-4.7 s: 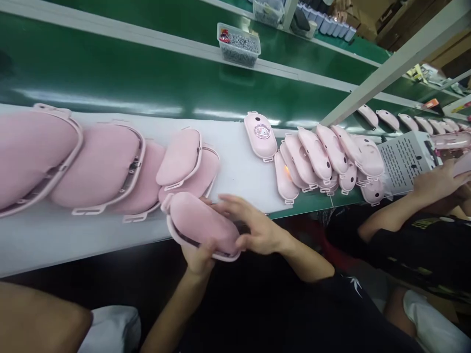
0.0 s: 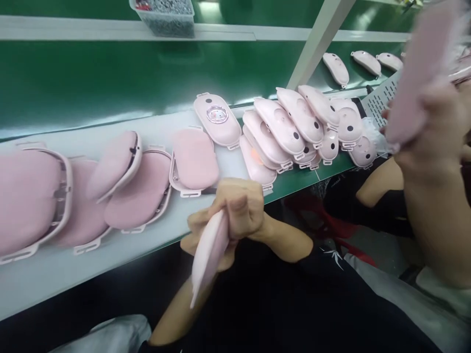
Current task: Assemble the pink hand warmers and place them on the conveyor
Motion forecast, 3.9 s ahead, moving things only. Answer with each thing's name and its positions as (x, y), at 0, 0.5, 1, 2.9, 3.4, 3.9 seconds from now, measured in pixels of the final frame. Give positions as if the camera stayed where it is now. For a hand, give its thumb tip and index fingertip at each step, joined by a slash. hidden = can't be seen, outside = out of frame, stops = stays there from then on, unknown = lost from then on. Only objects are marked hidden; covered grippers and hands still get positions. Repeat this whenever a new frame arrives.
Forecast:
pink hand warmer: (210, 253) (157, 259) (198, 222) (339, 81) (316, 85) (316, 85)
pink hand warmer: (115, 166) (115, 166) (115, 166) (133, 180) (167, 234) (197, 241)
right hand: (179, 191)/(196, 209) (199, 249)/(188, 218) (211, 229)/(204, 216) (313, 121)/(312, 92) (188, 258)/(167, 225) (182, 225)/(156, 213)

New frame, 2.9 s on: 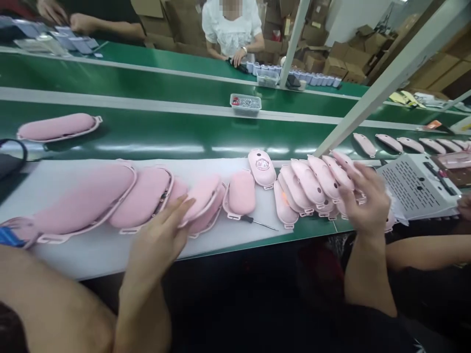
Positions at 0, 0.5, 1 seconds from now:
pink hand warmer: (347, 169) (333, 170) (333, 170)
pink hand warmer: (200, 199) (214, 242) (230, 253)
left hand: (182, 220)/(195, 197) (212, 253)/(189, 220) (228, 266)/(218, 222)
right hand: (331, 186)/(331, 169) (227, 268)/(220, 237) (228, 240)/(215, 226)

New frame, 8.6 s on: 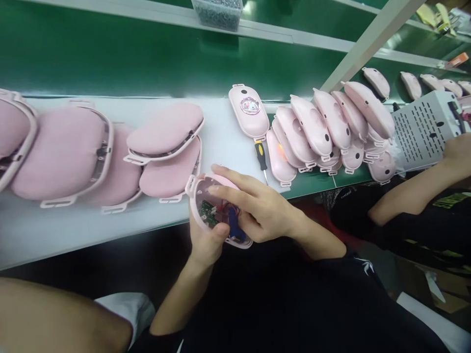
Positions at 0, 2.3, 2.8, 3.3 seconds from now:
pink hand warmer: (221, 211) hidden (249, 218) (233, 209)

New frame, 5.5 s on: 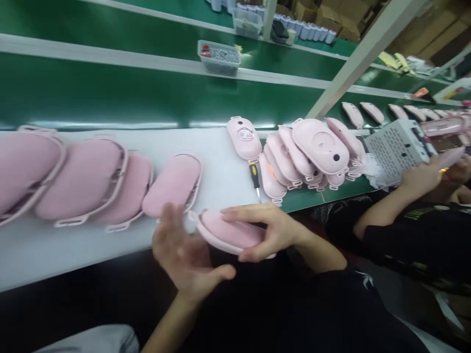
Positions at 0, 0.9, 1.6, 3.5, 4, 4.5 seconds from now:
pink hand warmer: (232, 233) (223, 230) (224, 237) (255, 282) (231, 237) (218, 214)
right hand: (238, 270)/(217, 225) (229, 235)/(213, 202) (227, 225)/(209, 221) (243, 197)/(235, 248) (246, 193)/(228, 216) (241, 189)/(234, 199)

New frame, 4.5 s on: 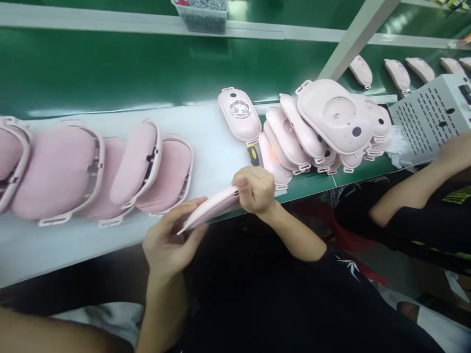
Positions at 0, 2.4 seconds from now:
pink hand warmer: (211, 208) (390, 100)
pink hand warmer: (137, 164) (225, 234)
right hand: (233, 180)/(230, 190) (245, 289)/(214, 221)

